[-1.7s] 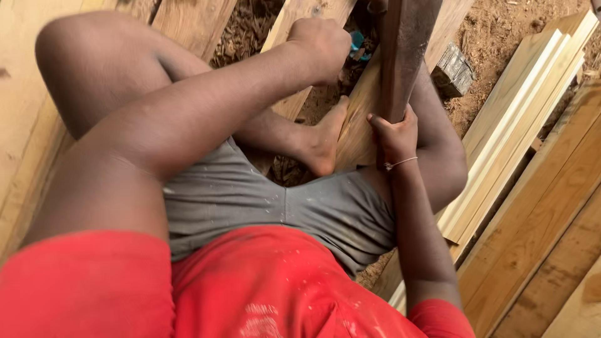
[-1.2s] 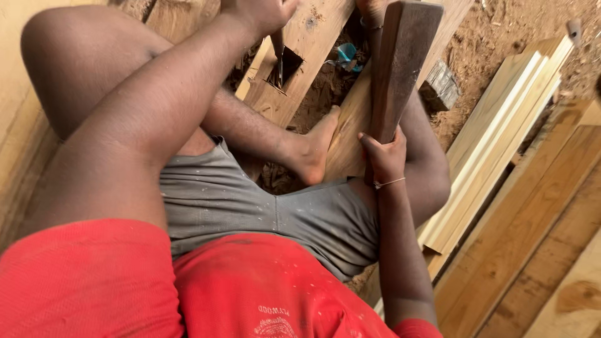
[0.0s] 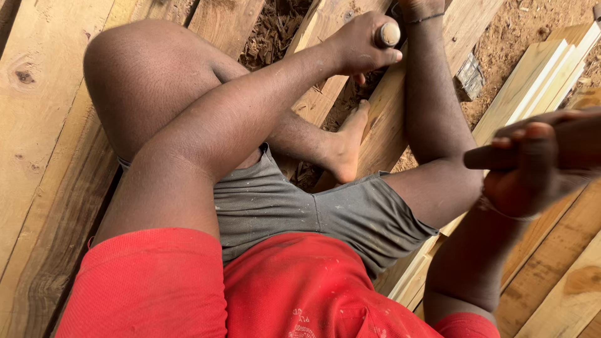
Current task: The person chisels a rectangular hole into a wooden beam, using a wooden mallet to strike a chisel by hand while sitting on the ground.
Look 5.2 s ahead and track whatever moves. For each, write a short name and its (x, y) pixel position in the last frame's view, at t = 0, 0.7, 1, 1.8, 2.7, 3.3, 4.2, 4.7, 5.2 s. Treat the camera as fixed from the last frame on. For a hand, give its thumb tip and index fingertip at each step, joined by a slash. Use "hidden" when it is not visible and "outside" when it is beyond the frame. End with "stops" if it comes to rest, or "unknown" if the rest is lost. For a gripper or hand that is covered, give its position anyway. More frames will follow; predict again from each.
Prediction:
wooden mallet: (568, 143) (496, 38) (576, 44) (465, 70) (430, 46) (503, 58) (382, 66) (409, 78) (369, 112)
chisel with round wooden handle: (385, 37) (387, 43) (381, 48) (344, 17) (369, 52) (361, 55) (337, 55) (371, 16) (364, 44)
left hand: (398, 55)/(390, 48) (393, 64)/(382, 62) (395, 67)/(383, 65) (372, 42)/(365, 35) (379, 69)/(374, 61) (375, 67)/(365, 62) (347, 62)/(348, 50) (393, 38)/(365, 36) (408, 58)/(394, 44)
right hand: (527, 127)/(553, 118) (457, 95)/(481, 86) (466, 96)/(485, 93) (397, 136)/(408, 133) (427, 97)/(459, 91) (407, 131)/(416, 130) (378, 132)/(398, 123) (372, 133)/(380, 132) (358, 131)/(357, 134)

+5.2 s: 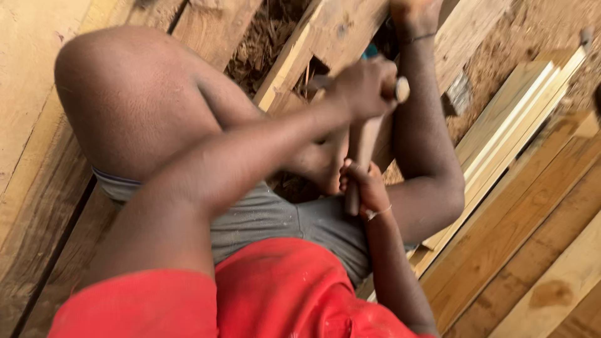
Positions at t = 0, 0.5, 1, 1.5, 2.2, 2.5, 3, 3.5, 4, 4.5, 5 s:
wooden mallet: (362, 146) (356, 166) (356, 166) (356, 166) (356, 166) (354, 148) (369, 153) (438, 188) (506, 243) (412, 145) (367, 115)
chisel with round wooden handle: (366, 88) (365, 104) (328, 80) (342, 88) (408, 105) (353, 81) (335, 91) (317, 80) (327, 77) (334, 86) (319, 88)
left hand: (406, 110)/(395, 94) (391, 113)/(381, 102) (383, 97)/(378, 87) (381, 95)/(374, 78) (415, 120)/(424, 95) (382, 96)/(371, 73) (371, 91)/(367, 74) (358, 77)/(347, 70) (352, 94)/(347, 90) (348, 103)/(339, 103) (348, 98)/(346, 94)
right hand: (349, 164)/(348, 165) (415, 120)/(415, 111) (331, 64)/(337, 56) (327, 75)/(338, 75) (384, 173)/(397, 139) (348, 184)/(363, 159) (359, 196)/(360, 178) (357, 211)/(368, 197) (497, 240)/(518, 235) (410, 169)/(420, 167) (400, 159)/(415, 166)

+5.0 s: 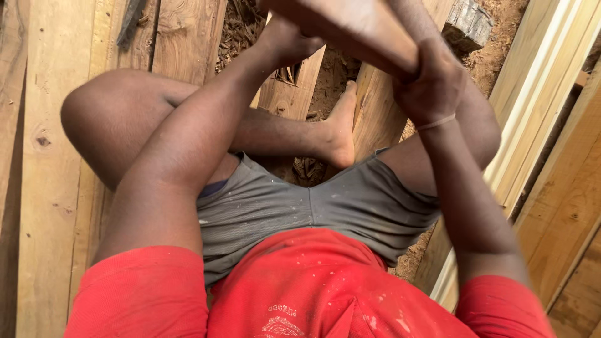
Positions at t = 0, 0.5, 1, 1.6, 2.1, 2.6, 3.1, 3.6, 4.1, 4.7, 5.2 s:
wooden mallet: (347, 28) (353, 24) (377, 20) outside (353, 9) (376, 29) (509, 10) (343, 18) (317, 15) (323, 27) (311, 44)
chisel with round wooden handle: (302, 34) (306, 28) (306, 31) (308, 37) outside (303, 30) (301, 39) (294, 39) (289, 51) (294, 57) (298, 42)
left hand: (332, 28)/(329, 27) (327, 32)/(319, 36) (324, 44)/(317, 41) (327, 43)/(314, 34) outside (332, 38)/(318, 38) (328, 48)/(313, 53) (318, 47)/(314, 37) (321, 43)/(316, 46) (324, 58)/(314, 49) (317, 56)/(313, 36)
right hand: (399, 54)/(415, 53) (399, 45)/(415, 39) (397, 58)/(414, 52) (364, 75)/(377, 65) (352, 83)/(359, 78) (360, 89)/(370, 78) (415, 70)/(428, 60) (396, 56)/(408, 48) (392, 51)/(406, 45) (390, 63)/(400, 62) (379, 66)/(387, 69)

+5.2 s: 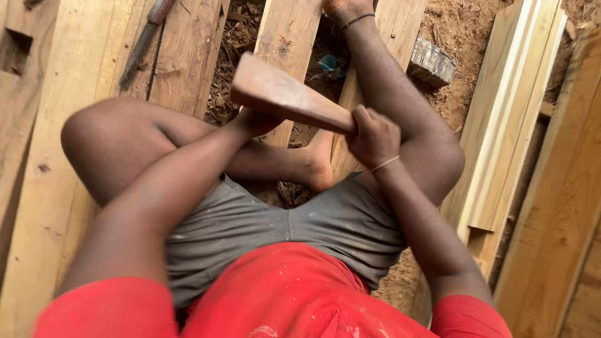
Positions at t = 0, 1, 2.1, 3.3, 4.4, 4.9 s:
wooden mallet: (289, 96) (420, 51) (298, 73) (330, 92) (461, 91) (440, 87)
chisel with round wooden handle: (278, 94) (285, 71) (272, 87) (286, 52) (291, 69) (293, 68)
left hand: (296, 105)/(291, 89) (305, 81)/(298, 79) (294, 85)/(286, 80) (309, 61)/(295, 52) (311, 72)/(307, 75) (314, 70)/(306, 79)
right hand: (350, 114)/(356, 116) (367, 105)/(382, 103) (338, 122)/(352, 115) (324, 146)/(334, 146) (395, 105)/(405, 95) (381, 85)/(405, 85)

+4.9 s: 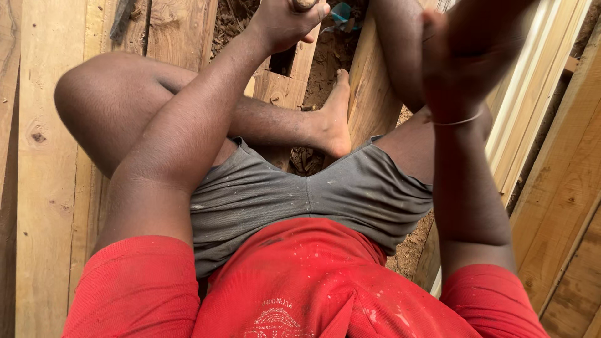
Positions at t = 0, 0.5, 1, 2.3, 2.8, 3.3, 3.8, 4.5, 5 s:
wooden mallet: (488, 23) (483, 10) (415, 7) (437, 19) (473, 19) (523, 13) (537, 1) (508, 7) outside
chisel with round wooden handle: (300, 6) outside outside (293, 7) (307, 16) (305, 7) (304, 7) (303, 10) (301, 13)
left hand: (325, 8)/(315, 20) (326, 7)/outside (322, 5)/outside (322, 14)/(307, 15) (326, 20)/(313, 26) (328, 12)/(314, 18) (327, 19)/(310, 22) (326, 22)/(308, 27) (322, 22)/(308, 25)
right hand: (413, 23)/(444, 22) (431, 11)/(463, 14) (404, 26)/(430, 34) (405, 45)/(421, 52) (444, 6)/outside outside outside outside (441, 5)/outside

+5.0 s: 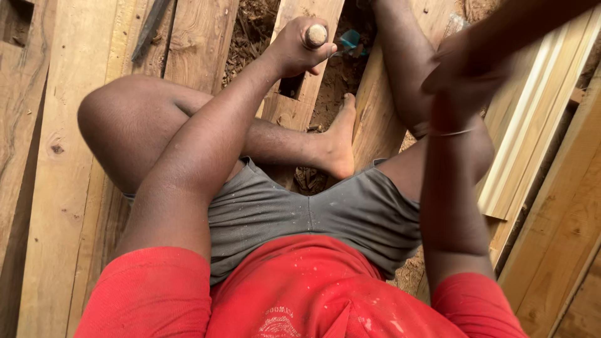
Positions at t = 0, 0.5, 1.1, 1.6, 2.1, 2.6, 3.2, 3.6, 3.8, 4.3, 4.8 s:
wooden mallet: (521, 28) (360, 33) (365, 34) (325, 37) (372, 27) (394, 36) (371, 58) (518, 51) (360, 31) (329, 45) (347, 66)
chisel with round wooden handle: (314, 38) (308, 31) (310, 29) (307, 29) (303, 28) (295, 21) (307, 40) (316, 29) (307, 21) stops
left hand: (333, 45)/(320, 48) (333, 44)/(325, 37) (330, 38)/(326, 35) (329, 41)/(327, 32) (323, 36)/(315, 37) outside (331, 15)/(325, 19) (332, 38)/(327, 22) (328, 34)/(323, 23) (322, 55)/(319, 34) (327, 25)/(314, 12)
right hand: (447, 35)/(462, 25) (385, 63)/(397, 58) (380, 70)/(389, 69) (388, 64)/(394, 63) (386, 57)/(404, 46) (367, 98)/(380, 87) (350, 108)/(361, 93) (434, 63)/(448, 57) (399, 55)/(410, 54) (369, 83)/(381, 76) (340, 115)/(346, 108)

